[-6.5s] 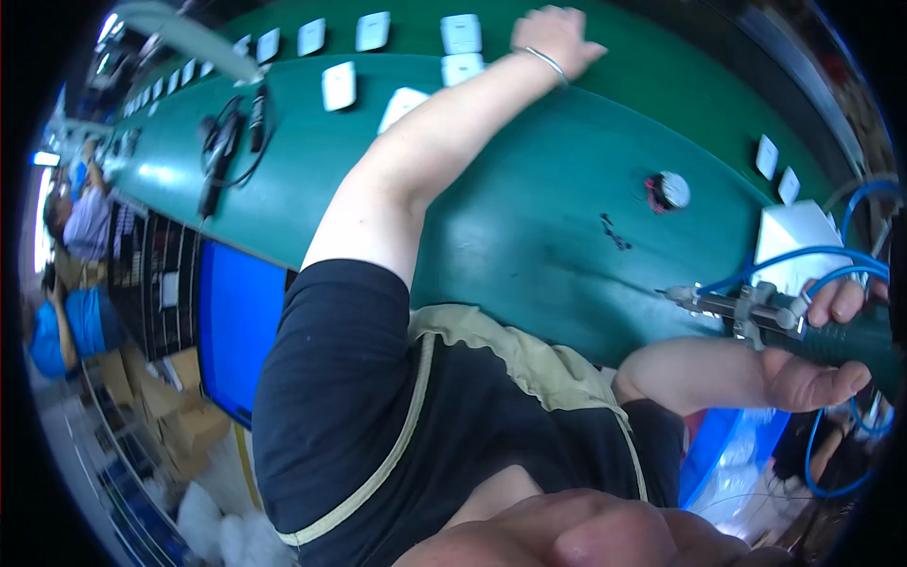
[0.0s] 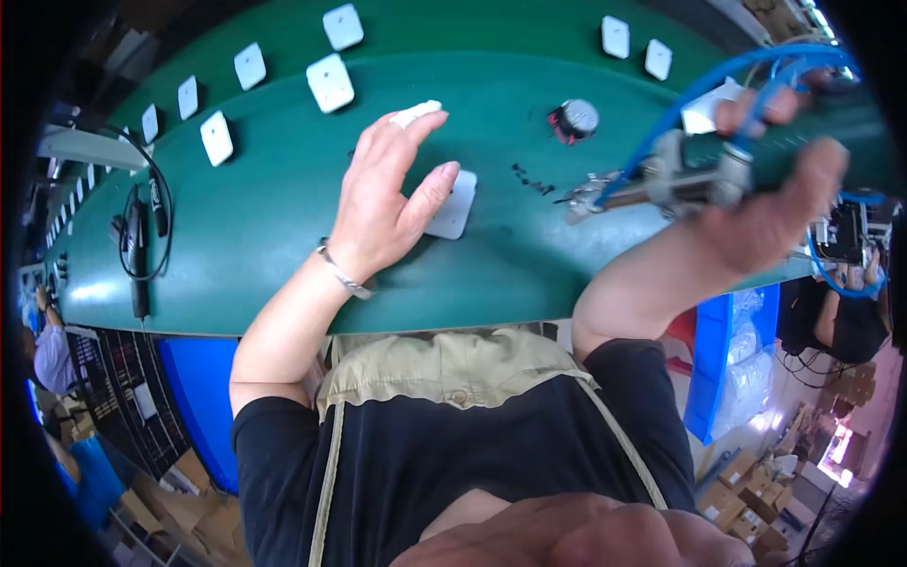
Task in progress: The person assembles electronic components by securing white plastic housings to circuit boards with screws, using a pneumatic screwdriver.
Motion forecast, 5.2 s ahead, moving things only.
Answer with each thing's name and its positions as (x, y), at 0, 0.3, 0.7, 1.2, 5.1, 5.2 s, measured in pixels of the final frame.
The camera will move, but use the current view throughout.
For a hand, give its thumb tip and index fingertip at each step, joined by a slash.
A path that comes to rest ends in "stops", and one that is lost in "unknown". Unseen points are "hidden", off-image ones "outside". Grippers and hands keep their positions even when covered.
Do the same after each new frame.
green pneumatic screwdriver: (758, 163) (802, 129) (754, 156) (724, 164) hidden (697, 193)
white plastic cover: (451, 204) (451, 204) (451, 204) (451, 204) (518, 238) (514, 231)
right hand: (828, 163)/(799, 82) (809, 121)/(807, 106) (809, 126)/(819, 101) (823, 131)/(822, 109) unknown

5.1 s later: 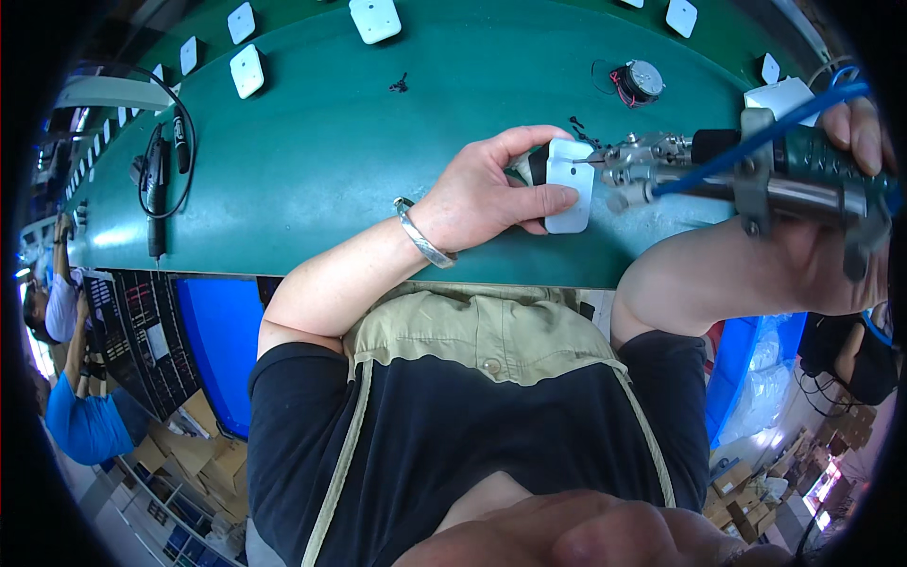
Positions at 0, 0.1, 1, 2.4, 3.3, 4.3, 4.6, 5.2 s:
green pneumatic screwdriver: hidden (776, 153) (804, 122) (812, 136) stops
white plastic cover: (568, 186) (564, 176) (523, 145) hidden (535, 154) (578, 149) (569, 149) (553, 160)
black housing with circuit board: (537, 166) (533, 157) hidden (529, 144) (511, 115) (502, 114) (494, 124) (485, 125)
small black plastic insert: hidden hidden hidden hidden (556, 142) (588, 141) (578, 141) (559, 153)
left hand: (576, 196)/(579, 142) (572, 190)/(573, 137) (536, 150)/(533, 114) (538, 161)/(536, 107) (527, 130)/(526, 88) (482, 87)/(510, 85) (486, 106)/(492, 101) (558, 178)/(564, 141)

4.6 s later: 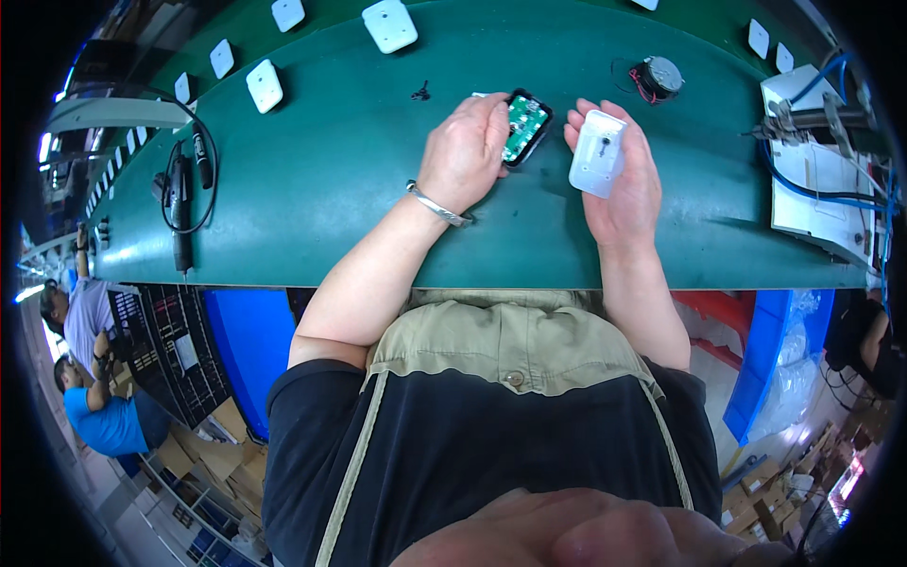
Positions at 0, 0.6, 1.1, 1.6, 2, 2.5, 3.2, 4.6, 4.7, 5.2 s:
white plastic cover: (598, 153) (583, 164) (578, 172) (587, 191) (592, 223) (518, 223) (508, 205) (487, 171) (482, 172) (475, 178)
small black plastic insert: (605, 143) (588, 156) (585, 165) hidden hidden hidden hidden hidden hidden hidden
small black plastic insert: hidden hidden hidden hidden hidden hidden hidden (492, 165) (487, 167) (479, 182)
left hand: (512, 111)/(517, 106) (588, 182)/(591, 144) (580, 200)/(585, 154) (589, 213)/(597, 174) (582, 239)/(598, 204) (505, 229)/(532, 198) (502, 214)/(527, 181) (489, 197)/(494, 154) (485, 196)/(490, 153) (480, 188)/(484, 161)
right hand: (646, 123)/(611, 106) (636, 136)/(601, 115) (596, 177)/(609, 164) (622, 178)/(630, 173) (651, 151)/(656, 147) (469, 81)/(470, 73) (434, 80)/(440, 74) (505, 166)/(512, 158) (501, 166)/(508, 158) (495, 180)/(512, 185)

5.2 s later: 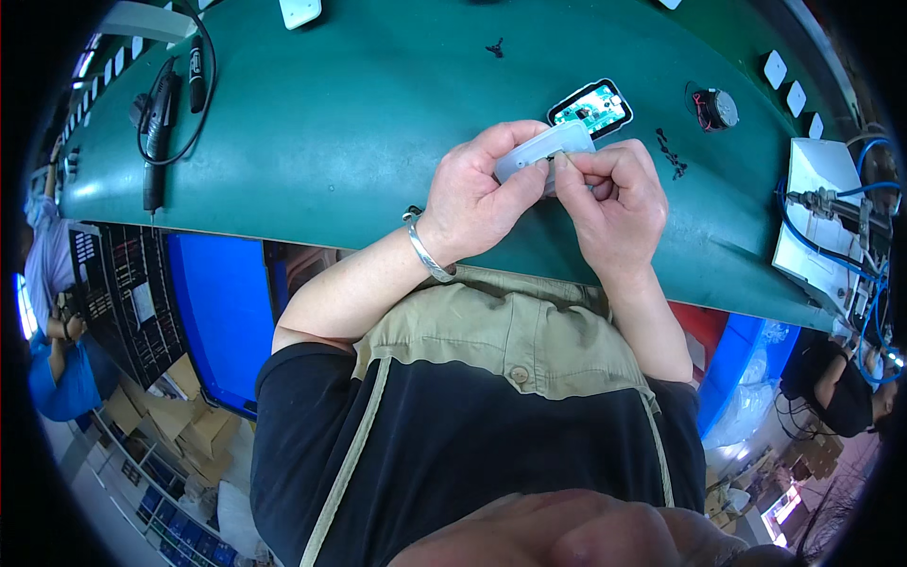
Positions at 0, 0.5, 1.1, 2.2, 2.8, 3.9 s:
white plastic cover: (544, 153) (558, 167) (572, 178) (661, 174) (650, 172) hidden
black housing with circuit board: (590, 112) (590, 112) (590, 112) (594, 107) (617, 128) (649, 167)
small black plastic insert: (550, 159) (561, 172) (576, 183) (675, 173) (661, 166) hidden
left hand: (550, 166)/(556, 137) (562, 178)/(572, 152) (577, 188)/(587, 159) (599, 147)/(576, 86) (614, 127)/(605, 76) (652, 199)/(675, 147)
right hand: (567, 162)/(587, 172) (579, 177)/(597, 188) (596, 190)/(611, 195) (720, 167)/(685, 126) (721, 169)/(670, 124) (727, 190)/(656, 120)

